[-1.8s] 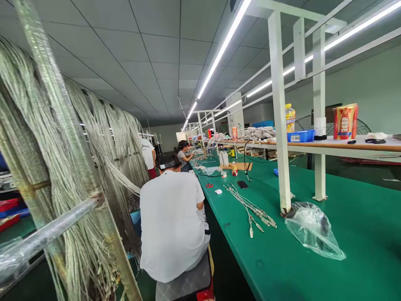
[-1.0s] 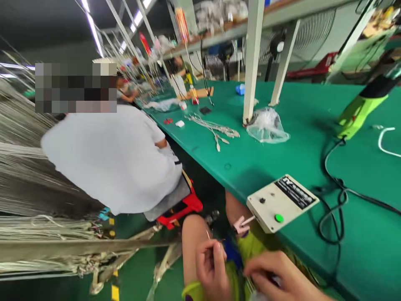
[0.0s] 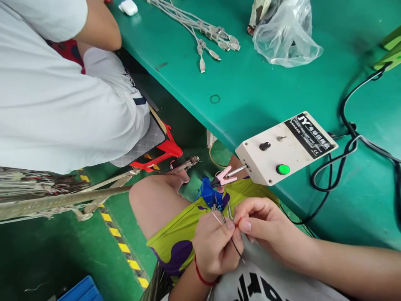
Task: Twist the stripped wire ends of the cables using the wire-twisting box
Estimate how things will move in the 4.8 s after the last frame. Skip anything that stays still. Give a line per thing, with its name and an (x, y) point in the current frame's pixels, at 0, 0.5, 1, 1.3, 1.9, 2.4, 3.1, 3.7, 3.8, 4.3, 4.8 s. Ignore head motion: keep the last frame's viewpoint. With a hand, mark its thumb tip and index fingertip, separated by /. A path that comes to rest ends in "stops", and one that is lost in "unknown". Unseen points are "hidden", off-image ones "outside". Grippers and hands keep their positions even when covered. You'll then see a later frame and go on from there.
grey cable with stripped coloured wires: (227, 224) (224, 217) (199, 197) (192, 194) (195, 189) (199, 194) (202, 193) (203, 192) (203, 192) (204, 198) (202, 198)
left hand: (233, 228)/(236, 225) (231, 222)/(236, 219) (199, 194)/(199, 196) (192, 192)/(193, 194) (193, 188)/(196, 190) (204, 193)/(203, 193) (208, 193)/(205, 194) (205, 190)/(205, 190) (204, 191)/(204, 190) (199, 192)/(201, 192) (198, 201)/(197, 198)
right hand: (236, 223)/(236, 225) (234, 208)/(234, 216) (222, 182)/(215, 165) (221, 184)/(211, 172) (221, 187)/(218, 162) (227, 167)/(218, 168) (227, 167)/(220, 173) (228, 169)/(217, 183) (227, 178)/(221, 203) (218, 205)/(226, 222) (219, 196)/(223, 204)

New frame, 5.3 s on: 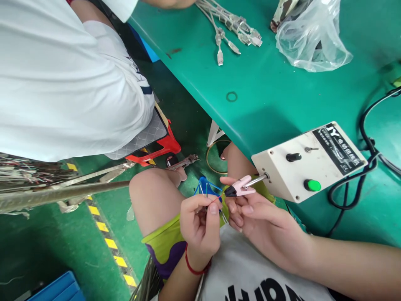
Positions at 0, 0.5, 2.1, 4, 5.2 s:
grey cable with stripped coloured wires: (211, 206) (213, 200) (214, 195) hidden (201, 211)
left hand: (212, 205)/(210, 203) (218, 202)/(219, 199) (217, 197)/(218, 195) unknown
right hand: (240, 207)/(223, 183) (246, 177)/(226, 172) (248, 175)/(226, 175) (240, 224)/(222, 204) (244, 210)/(245, 206)

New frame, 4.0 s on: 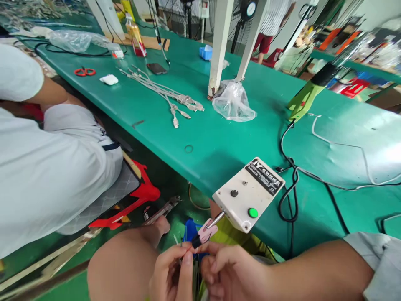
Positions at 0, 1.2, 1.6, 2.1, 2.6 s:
grey cable with stripped coloured wires: hidden (173, 273) (176, 272) (181, 269) outside
right hand: (213, 274)/(197, 256) (213, 256)/(216, 250) (208, 249)/(209, 233) (198, 265)/(201, 258) outside

